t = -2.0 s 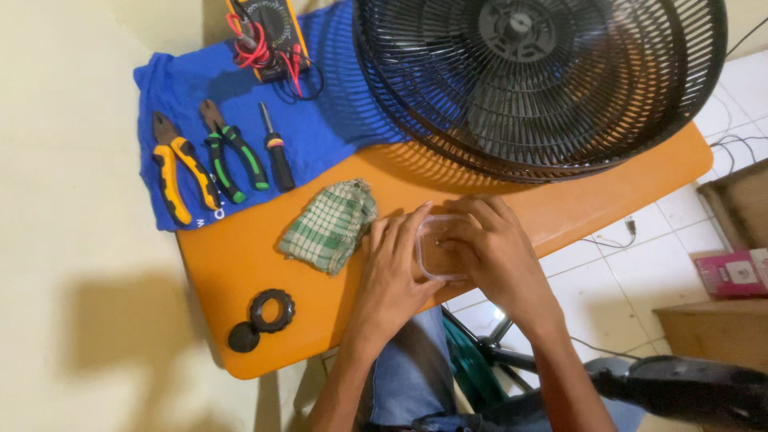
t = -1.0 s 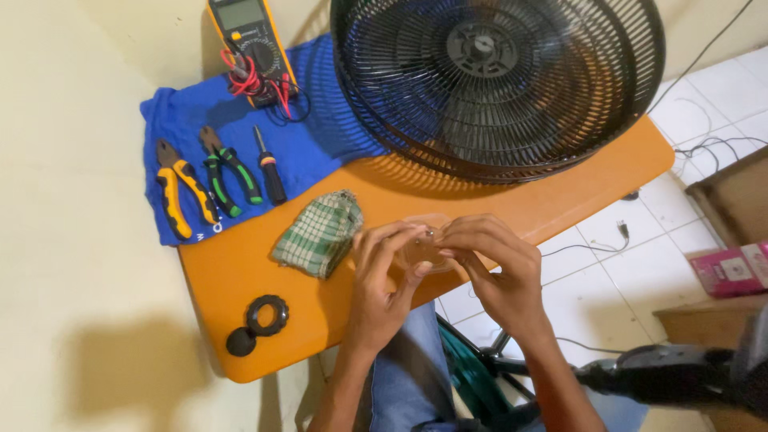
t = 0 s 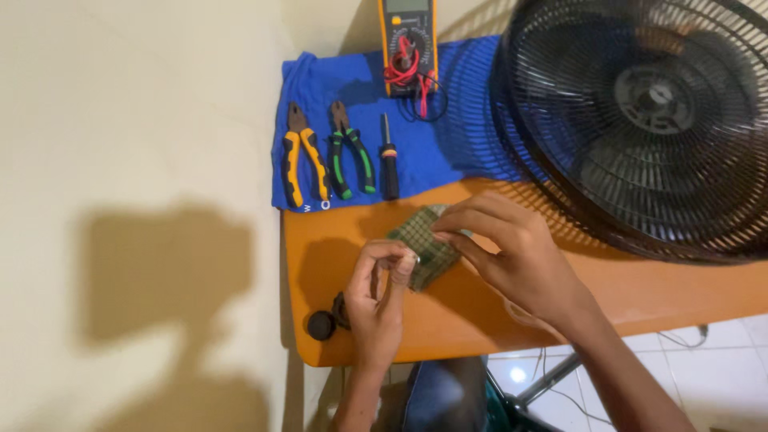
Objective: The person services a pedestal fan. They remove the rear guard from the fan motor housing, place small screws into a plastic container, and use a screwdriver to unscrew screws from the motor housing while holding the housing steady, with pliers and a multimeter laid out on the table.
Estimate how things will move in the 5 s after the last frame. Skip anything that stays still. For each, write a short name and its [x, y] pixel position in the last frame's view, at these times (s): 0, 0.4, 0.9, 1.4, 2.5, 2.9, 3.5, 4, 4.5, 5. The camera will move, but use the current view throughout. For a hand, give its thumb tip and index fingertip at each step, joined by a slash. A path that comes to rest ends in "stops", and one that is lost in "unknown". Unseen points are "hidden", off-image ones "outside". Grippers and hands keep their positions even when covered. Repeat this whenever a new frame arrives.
black-handled screwdriver: [389, 157] [389, 157] [393, 156] [428, 172] outside outside outside outside outside outside
small metal screw: [415, 258] [403, 256] [416, 261] [425, 263] [649, 407] outside outside outside outside hidden
left hand: [406, 257]/[405, 257] [392, 259]/[393, 256] [406, 259]/[407, 257] [415, 264]/[415, 259] [643, 401]/[639, 396] outside outside outside outside outside
right hand: [449, 244]/[442, 228] [415, 214]/[395, 191] [403, 204]/[400, 187] [445, 204]/[444, 191] outside outside outside outside outside outside

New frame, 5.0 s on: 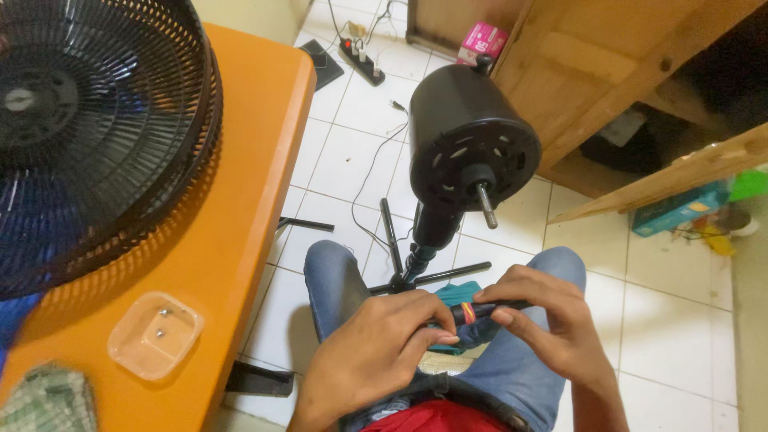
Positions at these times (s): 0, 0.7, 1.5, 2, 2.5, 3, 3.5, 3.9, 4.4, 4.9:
black-handled screwdriver: [470, 312] [487, 295] [493, 303] [496, 317] [495, 316] [498, 316] [497, 314] [506, 311] [523, 297] [536, 298]
small metal screw: hidden hidden hidden hidden [445, 274] [449, 275] [461, 269] [474, 259] [494, 247] [513, 244]
left hand: [448, 334]/[447, 326] [421, 320]/[421, 313] [450, 327]/[450, 319] [463, 312]/[465, 304] [438, 274]/[437, 266] [441, 274]/[439, 266] [449, 264]/[450, 257] [464, 266]/[469, 255] [450, 232]/[457, 227] [468, 144]/[494, 101]
right hand: [495, 316]/[486, 297] [519, 297]/[508, 285] [518, 306]/[509, 290] [498, 327]/[489, 296] [497, 332]/[490, 300] [495, 333]/[492, 300] [495, 327]/[476, 272] [491, 316]/[483, 266] [515, 300]/[506, 250] [531, 294]/[521, 246]

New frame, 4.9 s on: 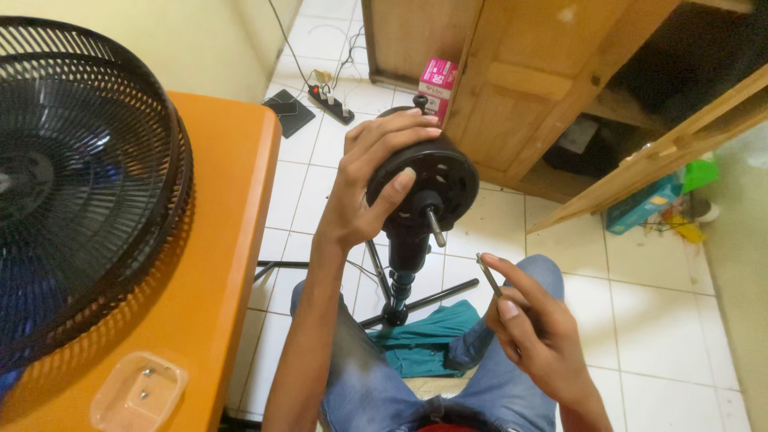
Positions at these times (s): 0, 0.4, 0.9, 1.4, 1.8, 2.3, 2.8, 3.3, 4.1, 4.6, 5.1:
black-handled screwdriver: [508, 305] [509, 273] [498, 237] [514, 247] [521, 252] [520, 259] [524, 268] [524, 263] [521, 264] [525, 264] [528, 262]
small metal screw: [479, 257] [474, 225] [454, 193] [467, 206] stops
black fan motor housing: [418, 168] [419, 173] [429, 184] [445, 194] stops
left hand: [414, 172]/[433, 133] [409, 172]/[430, 138] [425, 180]/[445, 147] [445, 195]/[462, 160] [451, 197]/[466, 162] stops
right hand: [502, 302]/[487, 257] [502, 275]/[482, 226] [487, 247]/[467, 192] [501, 259]/[477, 204] [502, 262]/[499, 218] [508, 275]/[501, 228] [519, 280]/[539, 260] [515, 278]/[544, 258] [517, 291]/[557, 263] [523, 291]/[566, 270] [537, 281]/[572, 272]

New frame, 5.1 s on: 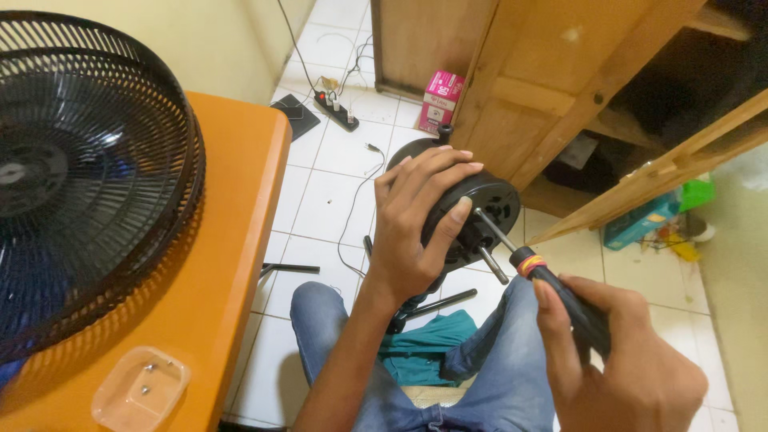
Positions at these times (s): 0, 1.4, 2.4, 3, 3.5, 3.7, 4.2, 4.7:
black-handled screwdriver: [534, 271] [518, 272] [524, 269] [525, 271] [523, 273] [514, 279] [525, 273] [525, 275]
right hand: [542, 290]/[578, 282] [518, 305]/[559, 287] [526, 300]/[570, 290] [526, 302]/[582, 293] [525, 310]/[564, 278] [510, 314]/[550, 290] [522, 302]/[571, 283] [524, 301]/[576, 291]

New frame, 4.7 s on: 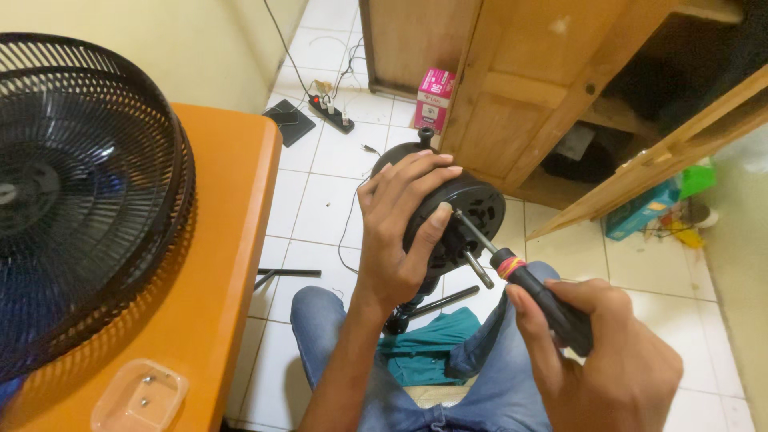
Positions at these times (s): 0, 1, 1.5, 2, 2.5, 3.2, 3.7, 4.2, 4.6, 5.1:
right hand: [515, 298]/[564, 285] [503, 305]/[557, 282] [507, 298]/[542, 289] [510, 292]/[549, 286] [506, 291]/[547, 288] [509, 294]/[544, 288] [507, 286]/[543, 276] [516, 297]/[550, 302] [507, 290]/[542, 286] [506, 288]/[538, 289]

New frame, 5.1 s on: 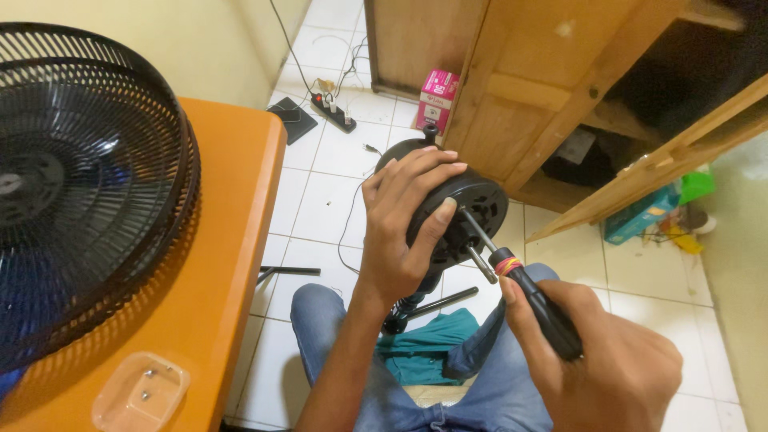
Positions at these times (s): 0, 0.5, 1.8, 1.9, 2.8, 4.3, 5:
black-handled screwdriver: [510, 270] [513, 270] [505, 259] [506, 257] [497, 254] [489, 244] [497, 245]
small metal screw: [463, 210] [463, 208] [457, 204] [455, 203] [453, 199] [439, 193] [438, 192]
black fan motor housing: [442, 202] [443, 201] [438, 196] [437, 197] [435, 195] [425, 189] [423, 187]
left hand: [448, 204]/[458, 169] [449, 205]/[459, 168] [442, 200]/[454, 166] [441, 200]/[453, 166] [438, 194]/[453, 161] [424, 185]/[440, 155] [424, 186]/[429, 149]
right hand: [511, 287]/[543, 288] [515, 289]/[544, 291] [511, 281]/[521, 251] [521, 276]/[520, 243] [492, 277]/[518, 244] [500, 266]/[499, 257] [532, 268]/[526, 270]

